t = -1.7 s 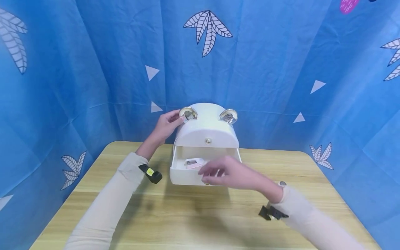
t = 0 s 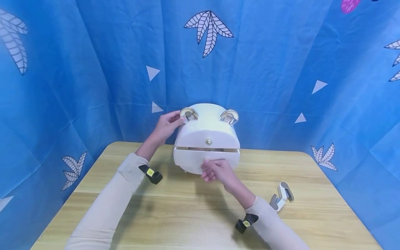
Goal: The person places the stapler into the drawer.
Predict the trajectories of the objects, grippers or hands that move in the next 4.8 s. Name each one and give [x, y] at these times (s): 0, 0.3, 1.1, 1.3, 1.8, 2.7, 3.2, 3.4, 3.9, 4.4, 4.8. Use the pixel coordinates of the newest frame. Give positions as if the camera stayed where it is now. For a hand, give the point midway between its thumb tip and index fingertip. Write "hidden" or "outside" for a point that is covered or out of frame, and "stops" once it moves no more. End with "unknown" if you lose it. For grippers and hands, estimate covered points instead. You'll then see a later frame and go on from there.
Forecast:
white curved drawer with gold knob: [197, 172] [197, 172] [197, 172] [197, 172] [204, 169] [206, 170] [206, 170] [206, 172] [206, 178] [208, 185] [208, 185]
right hand: [199, 165] [200, 160] [205, 173] [202, 174] [201, 173] [202, 174] [203, 174] [203, 178] [203, 190] [203, 201] [222, 198]

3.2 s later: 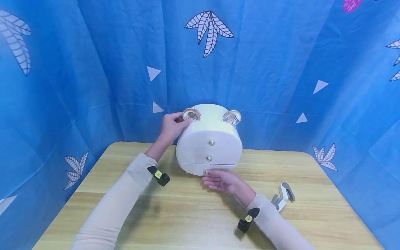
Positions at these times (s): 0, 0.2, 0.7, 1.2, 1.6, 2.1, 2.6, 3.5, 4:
white curved drawer with gold knob: [207, 169] [207, 171] [207, 178] [208, 185] stops
gray and white stapler: [279, 203] [279, 203] [279, 203] [279, 203] [279, 203] [279, 203] [277, 202] [267, 184] [245, 168]
right hand: [203, 174] [204, 177] [203, 190] [204, 201] [222, 198] [261, 193] [274, 206] [261, 187] [238, 173]

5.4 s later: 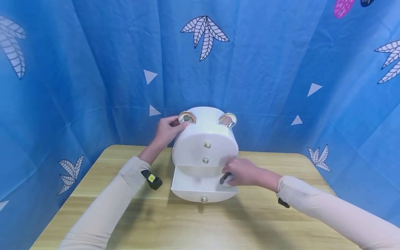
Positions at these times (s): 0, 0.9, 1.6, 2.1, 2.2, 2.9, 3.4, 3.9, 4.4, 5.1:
gray and white stapler: [227, 179] [199, 186] stops
gray and white stapler: [282, 194] [282, 194] [282, 194] [283, 192] [282, 192] [275, 184] [259, 168] [238, 172] [230, 180] [226, 182]
right hand: [226, 181] [228, 175] [277, 182] [281, 194] [280, 195] [275, 185] [256, 170] [236, 176] [228, 184] [225, 185]

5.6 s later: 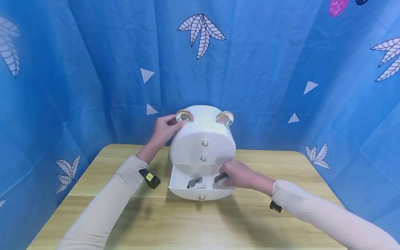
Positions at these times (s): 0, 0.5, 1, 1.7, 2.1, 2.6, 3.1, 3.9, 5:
white curved drawer with gold knob: [202, 185] [202, 185] [202, 185] [202, 185] [202, 186] [202, 185] [202, 185] [203, 183] [202, 175]
gray and white stapler: [222, 180] [211, 184] [211, 180] stops
right hand: [221, 182] [219, 181] [205, 188] [197, 212] [196, 204] [196, 202] [195, 202] [197, 198] [196, 185]

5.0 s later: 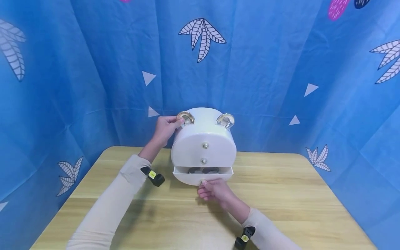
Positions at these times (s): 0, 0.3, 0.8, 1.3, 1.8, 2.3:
right hand: [197, 186] [197, 183] [198, 180] stops

